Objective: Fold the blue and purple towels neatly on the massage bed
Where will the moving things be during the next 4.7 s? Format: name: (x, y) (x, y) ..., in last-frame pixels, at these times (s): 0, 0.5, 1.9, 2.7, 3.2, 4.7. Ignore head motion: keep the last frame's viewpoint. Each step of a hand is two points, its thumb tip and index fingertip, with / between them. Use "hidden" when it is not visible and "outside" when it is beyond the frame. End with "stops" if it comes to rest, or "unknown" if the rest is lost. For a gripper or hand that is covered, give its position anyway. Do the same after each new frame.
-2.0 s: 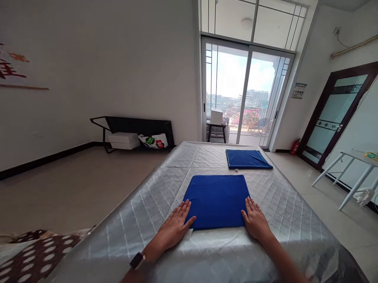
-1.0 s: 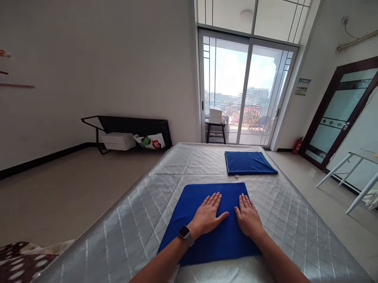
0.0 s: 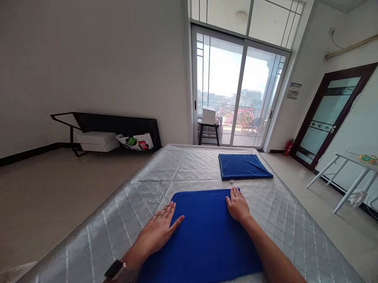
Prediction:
folded blue towel: (202, 231) (202, 231) (202, 231) (202, 231) (207, 239) outside
left hand: (181, 219)/(175, 205) (234, 202)/(234, 191) (194, 202)/(191, 191) (170, 255)/(174, 231) outside outside
right hand: (227, 196)/(231, 188) (228, 200)/(229, 188) (231, 208)/(235, 197) (234, 210)/(233, 198) (254, 269)/(245, 265) (354, 262)/(338, 249)

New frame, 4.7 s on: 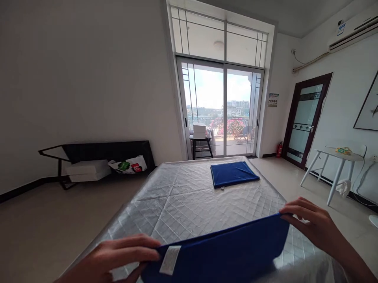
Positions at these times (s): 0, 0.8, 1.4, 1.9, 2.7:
folded blue towel: (221, 253) (232, 150) (231, 172) (232, 172) (206, 205)
stack of folded blue and green towels: (233, 173) (233, 173) (233, 173) (232, 173) (205, 211)
left hand: (143, 267)/(157, 263) (210, 153)/(211, 151) (215, 187)/(218, 187) (216, 186)/(218, 189) (169, 240)/(173, 242)
right hand: (284, 217)/(277, 212) (252, 148)/(251, 147) (255, 179)/(252, 179) (253, 180)/(250, 179) (241, 219)/(236, 215)

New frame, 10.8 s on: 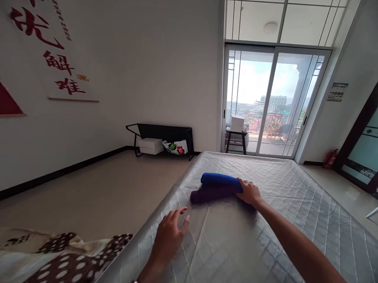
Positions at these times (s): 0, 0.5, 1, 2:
pair of rolled blue towels: (222, 182) (227, 172) stops
purple towel: (217, 194) (219, 179) (230, 189) outside
left hand: (187, 215)/(187, 210) (191, 223)/(193, 219) (191, 221)/(194, 218) outside
right hand: (237, 193)/(237, 178) (239, 181)/(235, 174) (242, 181)/(242, 179) outside

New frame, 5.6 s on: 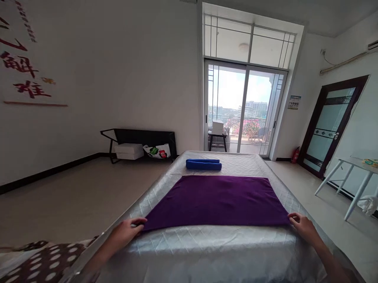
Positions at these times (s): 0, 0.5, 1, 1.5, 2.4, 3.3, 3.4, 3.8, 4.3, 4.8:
purple towel: (220, 200) (217, 209) stops
left hand: (143, 224)/(147, 223) (137, 216)/(140, 217) (180, 186)/(181, 181) stops
right hand: (289, 216)/(286, 217) (282, 208)/(279, 211) (254, 182)/(256, 178) (256, 182)/(258, 178) (248, 183)/(248, 180) (248, 180)/(250, 176) (229, 182)/(232, 177) (231, 185)/(233, 180) (259, 183)/(261, 178) (216, 191)/(219, 184)

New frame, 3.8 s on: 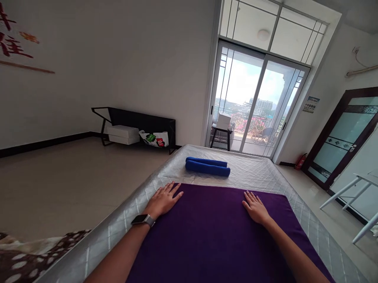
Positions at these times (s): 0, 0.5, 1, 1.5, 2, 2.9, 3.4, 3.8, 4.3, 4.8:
left hand: (181, 194)/(179, 184) (180, 194)/(180, 184) (180, 193)/(179, 184) (180, 193)/(179, 184) (180, 193)/(179, 184) (179, 194)/(179, 184) (176, 194)/(176, 184) (174, 195)/(176, 186) (180, 191)/(178, 184) outside/(318, 272)
right hand: (243, 201)/(244, 192) (277, 201)/(277, 194) (225, 212)/(228, 198) (273, 223)/(275, 211) (280, 225)/(281, 215) (275, 202)/(275, 195) (278, 201)/(278, 195) (282, 196)/(278, 194) stops

